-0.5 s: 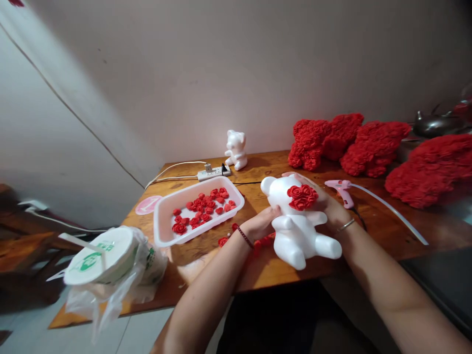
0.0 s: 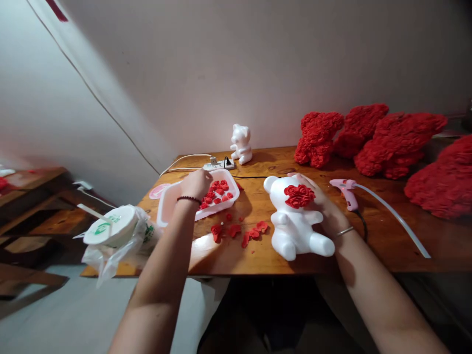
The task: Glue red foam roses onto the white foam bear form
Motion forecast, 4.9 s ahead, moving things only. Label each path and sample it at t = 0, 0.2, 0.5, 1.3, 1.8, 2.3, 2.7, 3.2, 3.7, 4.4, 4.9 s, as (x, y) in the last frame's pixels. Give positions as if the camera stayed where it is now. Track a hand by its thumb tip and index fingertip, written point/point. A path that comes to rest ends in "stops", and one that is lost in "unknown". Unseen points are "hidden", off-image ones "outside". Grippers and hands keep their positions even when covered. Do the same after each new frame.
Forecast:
white foam bear with red roses on its face: (288, 214) (291, 214) (292, 212) (295, 207) (294, 207) (294, 206) (292, 207) (293, 205) (293, 205) (296, 212) (294, 212)

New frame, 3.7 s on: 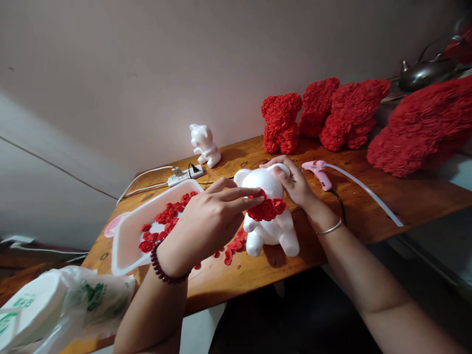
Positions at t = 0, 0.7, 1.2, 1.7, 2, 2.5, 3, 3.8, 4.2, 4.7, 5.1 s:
red foam rose: hidden hidden hidden hidden (210, 178) (247, 209) (247, 211) (245, 208) (245, 206) hidden hidden
right hand: (276, 168)/(269, 169) (272, 165)/(269, 170) (270, 165)/(268, 171) (269, 168)/(266, 173) (269, 170)/(265, 170) (248, 185)/(244, 183) (248, 184)/(245, 182) (247, 182)/(244, 180) (248, 180)/(246, 178) (247, 181)/(245, 179) (251, 178)/(250, 177)

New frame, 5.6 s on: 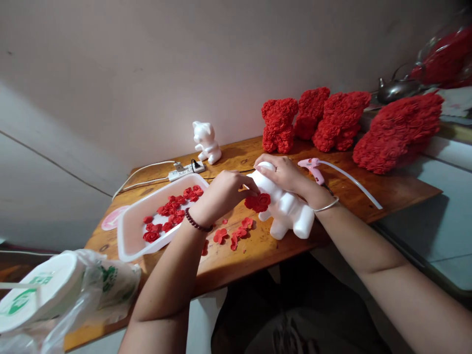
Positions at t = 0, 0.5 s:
left hand: (251, 193)/(256, 195) (249, 183)/(257, 182)

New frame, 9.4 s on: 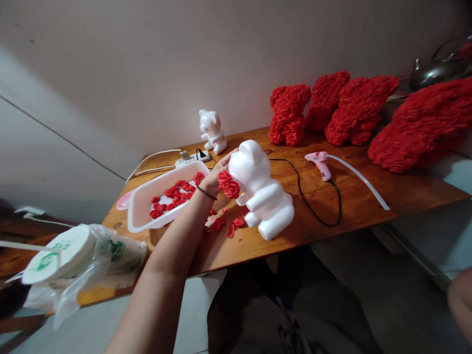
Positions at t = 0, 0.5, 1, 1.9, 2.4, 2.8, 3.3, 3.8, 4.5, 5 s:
white foam bear with red roses on its face: hidden hidden hidden (261, 197) (264, 198) (264, 199) (263, 197) (262, 197) (264, 196) (251, 183)
pink hot glue gun: (319, 160) (319, 160) (319, 160) (338, 158) (302, 170) (272, 180) (273, 180) (275, 186) (272, 183) (327, 142)

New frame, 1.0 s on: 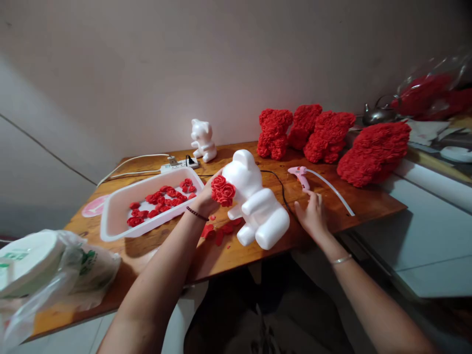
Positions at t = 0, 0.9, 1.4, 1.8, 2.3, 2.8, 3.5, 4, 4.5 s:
white foam bear with red roses on its face: hidden (253, 205) (255, 206) (255, 206) (254, 205) (253, 205) (255, 204) (243, 191) (244, 193)
pink hot glue gun: (299, 173) (318, 171) (292, 179) (267, 187) (269, 186) (270, 191) (270, 187) (308, 159) (293, 167)
right hand: (297, 200)/(304, 191) (303, 184)/(299, 187) unknown

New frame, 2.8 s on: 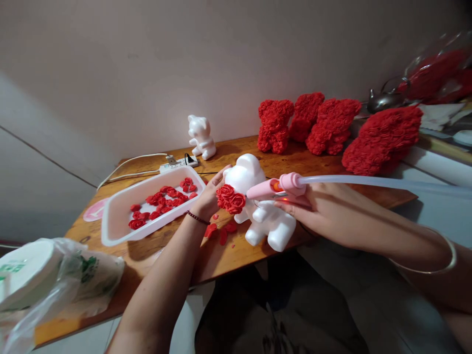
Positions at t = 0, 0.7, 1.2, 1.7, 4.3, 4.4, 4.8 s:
white foam bear with red roses on its face: (257, 202) (258, 200) (246, 188) (247, 189) (273, 189) stops
pink hot glue gun: (277, 187) (276, 183) (313, 151) (297, 160) stops
left hand: (231, 178)/(232, 166) (231, 179)/(230, 167) (225, 176)/(221, 161) (220, 171)/(221, 161) unknown
right hand: (279, 204)/(258, 190) (276, 202)/(260, 193) (304, 156)/(303, 158) (296, 166)/(302, 166) (269, 162)/(263, 153) (269, 162)/(263, 153) (267, 167)/(263, 154)

